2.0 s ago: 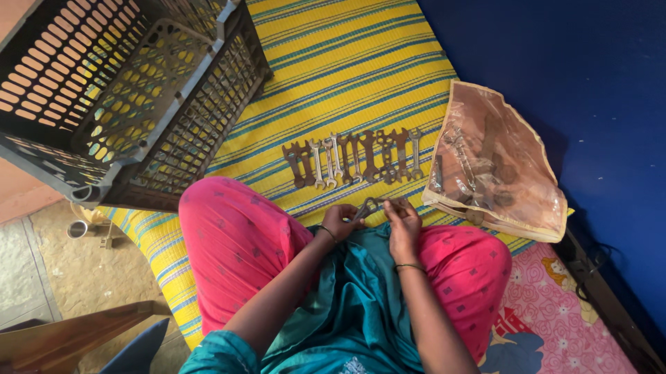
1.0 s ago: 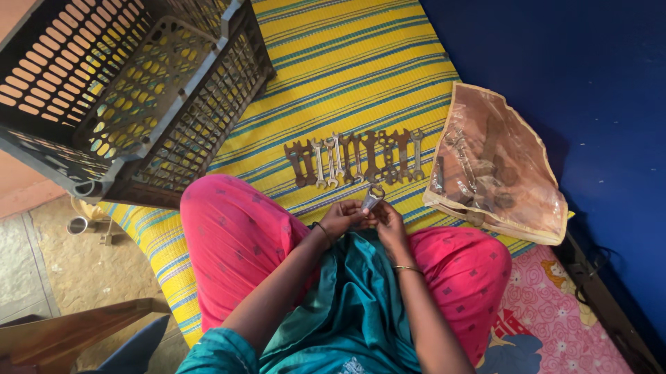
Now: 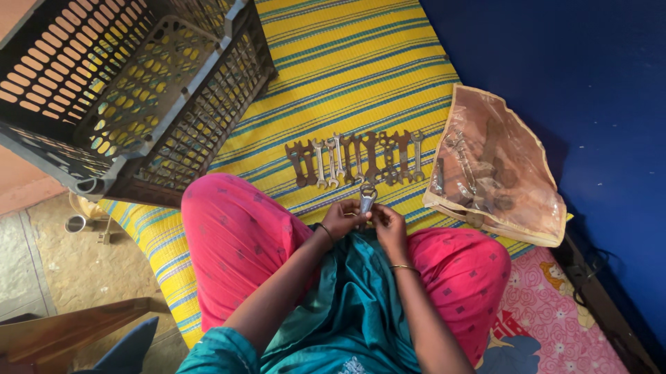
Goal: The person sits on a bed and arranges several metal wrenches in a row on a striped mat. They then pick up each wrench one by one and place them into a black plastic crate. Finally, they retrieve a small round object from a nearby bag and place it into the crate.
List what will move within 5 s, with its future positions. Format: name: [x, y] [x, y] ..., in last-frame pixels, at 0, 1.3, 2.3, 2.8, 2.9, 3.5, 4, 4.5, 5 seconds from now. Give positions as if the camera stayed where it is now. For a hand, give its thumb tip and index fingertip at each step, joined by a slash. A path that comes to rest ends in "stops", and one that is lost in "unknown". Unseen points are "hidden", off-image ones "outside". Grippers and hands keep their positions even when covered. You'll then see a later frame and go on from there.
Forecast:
bunch of small flat ring wrenches: [366, 201] [365, 199] [369, 216] [367, 216] [368, 216] [366, 211] [372, 211] [389, 212] [392, 218]
left hand: [369, 216]/[370, 208] [367, 214]/[367, 212] [367, 228]/[361, 227] [368, 224]/[360, 229] [368, 224]/[360, 228] [366, 220]/[364, 216] [370, 227]/[360, 220] [368, 230]/[364, 223] [367, 255]/[361, 250]
right hand: [372, 212]/[370, 207] [374, 207]/[374, 200] [377, 206]/[380, 203] [376, 209]/[379, 203] [383, 206]/[387, 201] [383, 212]/[392, 197] [372, 219]/[370, 208] [391, 212]/[391, 203] [389, 217]/[406, 204]

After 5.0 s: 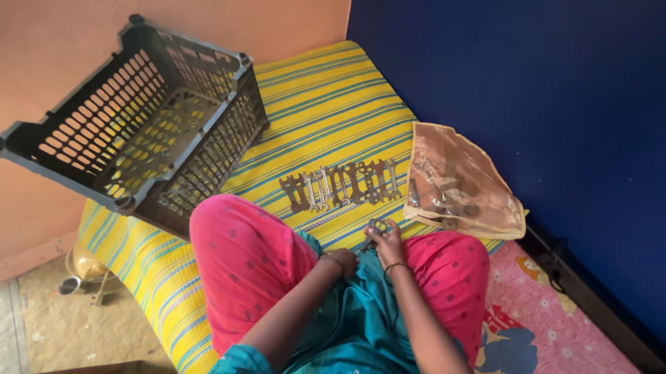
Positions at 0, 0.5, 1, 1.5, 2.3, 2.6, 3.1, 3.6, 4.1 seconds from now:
bunch of small flat ring wrenches: [375, 231] [377, 238] [376, 236] [370, 235] [361, 227] [356, 210] [346, 211] [349, 197] [350, 199]
left hand: [357, 268]/[352, 266] [366, 267]/[364, 260] [373, 265]/[371, 256] [362, 266]/[359, 258] [360, 253]/[357, 246] [360, 218]/[359, 218] [353, 221]/[352, 216] [346, 202]/[352, 201] [352, 205]/[352, 199]
right hand: [371, 229]/[385, 217] [370, 242]/[387, 225] [370, 241]/[383, 223] [367, 245]/[373, 228] [363, 234]/[361, 226] [365, 219]/[360, 212] [355, 212]/[358, 204] [356, 214]/[354, 207] [359, 219]/[357, 216]

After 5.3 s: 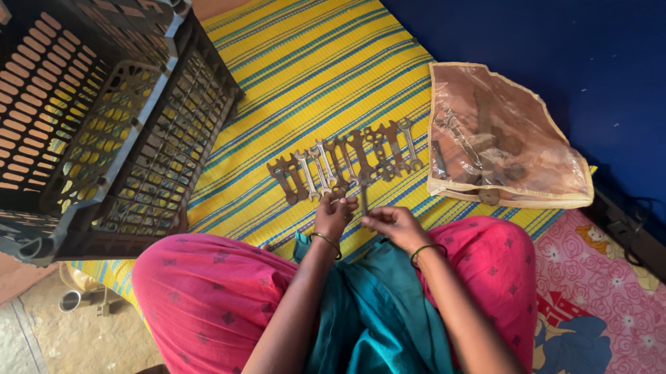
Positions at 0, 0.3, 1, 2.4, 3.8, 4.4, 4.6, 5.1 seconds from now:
flat grey metal wrench: [438, 160] [438, 160] [438, 160] [438, 160] [424, 180] [411, 182] [395, 191] [393, 192]
right hand: [365, 221]/[363, 220] [359, 230]/[359, 228] [413, 210]/[420, 203] [440, 185]/[444, 181] [439, 173]/[428, 171] [408, 178]/[412, 170] [392, 191]/[392, 177] [389, 190]/[389, 176]

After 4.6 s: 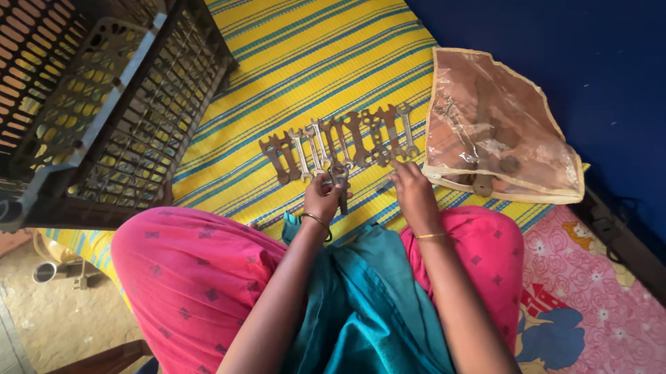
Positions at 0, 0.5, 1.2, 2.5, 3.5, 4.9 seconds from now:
bunch of small flat ring wrenches: [340, 183] [340, 184] [345, 190] [354, 184] [357, 184] [399, 151]
flat grey metal wrench: [393, 177] [391, 178] [392, 178] [385, 179] [369, 187] hidden
left hand: [339, 185]/[337, 177] [340, 184]/[337, 175] [351, 200]/[346, 188] [352, 177]/[356, 177] [376, 197]/[363, 180] [359, 183]/[363, 170]
right hand: [391, 175]/[392, 161] [388, 175]/[389, 159] [387, 172]/[395, 168] [396, 170]/[396, 167] [369, 196]/[367, 180] [385, 172]/[391, 167]

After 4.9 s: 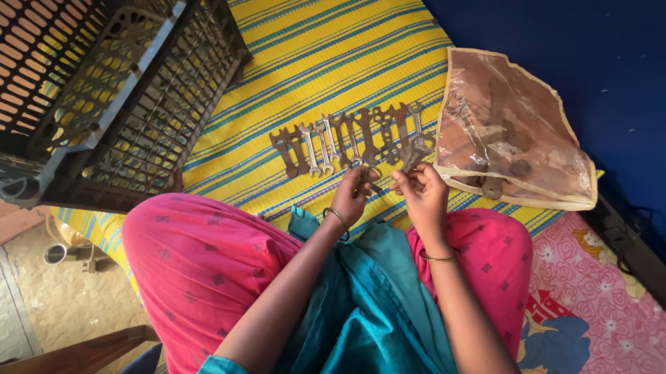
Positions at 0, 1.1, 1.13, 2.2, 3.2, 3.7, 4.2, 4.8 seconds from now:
bunch of small flat ring wrenches: [412, 154] [374, 167] [375, 168] [371, 177] [380, 170] [361, 177] [346, 174] [289, 101]
left hand: [369, 184]/[373, 171] [361, 171]/[361, 165] [361, 171]/[361, 165] [357, 170]/[360, 167] [354, 174]/[359, 168] [357, 177]/[355, 172] [354, 179]/[350, 177] [301, 107]/[297, 116]
right hand: [397, 174]/[402, 170] [384, 188]/[394, 193] [383, 187]/[394, 193] [390, 184]/[387, 183] [395, 182]/[391, 177] [366, 198]/[366, 186] [384, 184]/[385, 185] [379, 190]/[376, 192]

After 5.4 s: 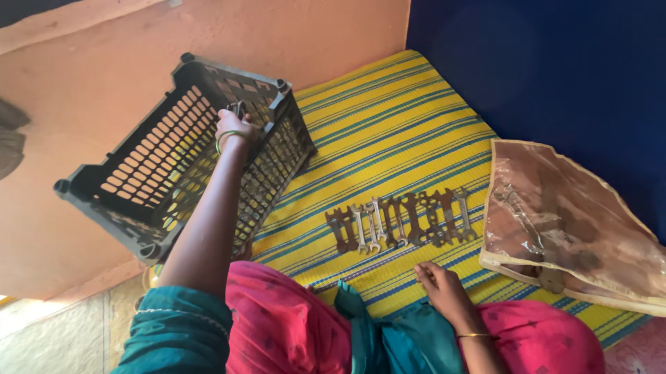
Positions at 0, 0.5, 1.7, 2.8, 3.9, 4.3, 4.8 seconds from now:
bunch of small flat ring wrenches: [238, 110] [274, 126] [407, 135] [369, 150] [345, 161] [337, 165] [337, 165]
black plastic crate: [200, 166] [196, 166] [329, 141] stops
left hand: [246, 115]/[227, 118] [288, 145]/[262, 129] [398, 160]/[396, 134] [386, 140]/[376, 154] [349, 174]/[357, 172] [358, 251]/[345, 252] [345, 235]/[337, 231]
right hand: [416, 269]/[417, 268] [415, 266]/[414, 269] [413, 269]/[413, 278] [415, 267]/[412, 273] [409, 273]/[409, 274] [425, 269]/[429, 267] [463, 239]/[470, 230]

